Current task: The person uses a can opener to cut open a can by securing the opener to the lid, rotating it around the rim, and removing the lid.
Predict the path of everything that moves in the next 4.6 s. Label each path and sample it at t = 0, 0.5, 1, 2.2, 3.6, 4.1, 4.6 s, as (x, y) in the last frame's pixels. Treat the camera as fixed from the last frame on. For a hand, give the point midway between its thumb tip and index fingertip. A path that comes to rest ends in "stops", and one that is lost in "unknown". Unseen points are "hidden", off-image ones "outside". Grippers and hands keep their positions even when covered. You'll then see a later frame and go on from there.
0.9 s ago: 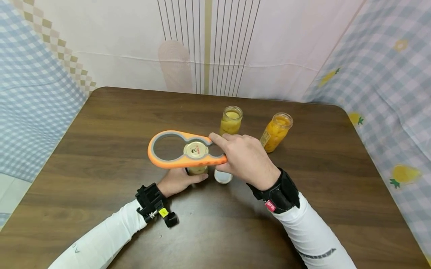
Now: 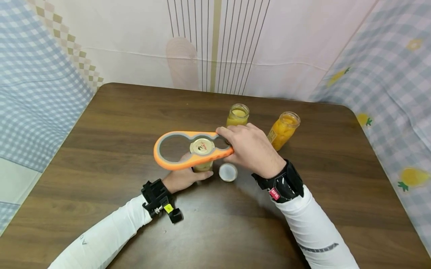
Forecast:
right hand: (223, 145) (221, 142) (221, 139) (219, 127) (212, 121) (214, 120) (218, 121)

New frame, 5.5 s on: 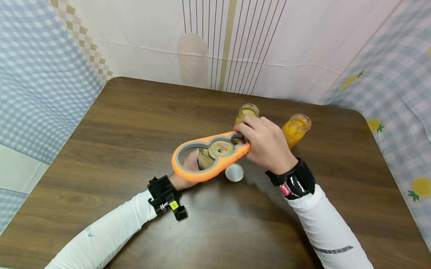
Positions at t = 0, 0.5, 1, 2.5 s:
orange and gray jar opener: (217, 152) (221, 148) (231, 130) (243, 121)
gold jar lid with white underside: (222, 149) (225, 144) (235, 138) (251, 124)
right hand: (240, 133) (244, 136) (250, 136) (254, 130)

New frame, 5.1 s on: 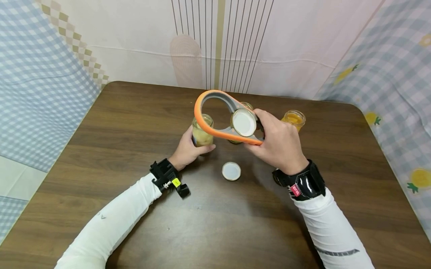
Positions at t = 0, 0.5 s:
orange and gray jar opener: (236, 120) (229, 126)
gold jar lid with white underside: (244, 123) (235, 127)
right hand: (251, 127) (243, 131)

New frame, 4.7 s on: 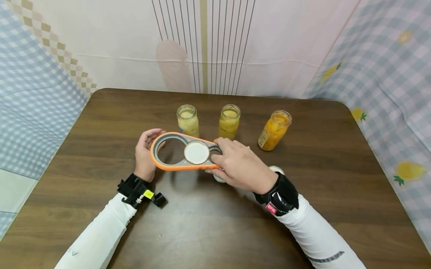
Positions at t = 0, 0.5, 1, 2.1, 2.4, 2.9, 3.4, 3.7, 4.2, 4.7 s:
orange and gray jar opener: hidden (190, 154) (190, 154) (188, 172) (188, 171) (187, 171) (187, 171) (187, 171) (188, 160) (196, 146)
gold jar lid with white underside: hidden (193, 154) (192, 154) (186, 170) (186, 170) (185, 169) (193, 174) stops

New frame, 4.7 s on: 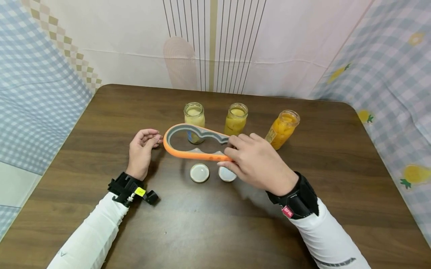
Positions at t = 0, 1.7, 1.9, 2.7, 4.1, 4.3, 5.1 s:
orange and gray jar opener: (204, 144) (316, 93) (321, 94) (312, 113) (297, 128) (297, 128) (300, 132)
right hand: (226, 161) (324, 116) (330, 116) (319, 130) (305, 144) (305, 144) (312, 126)

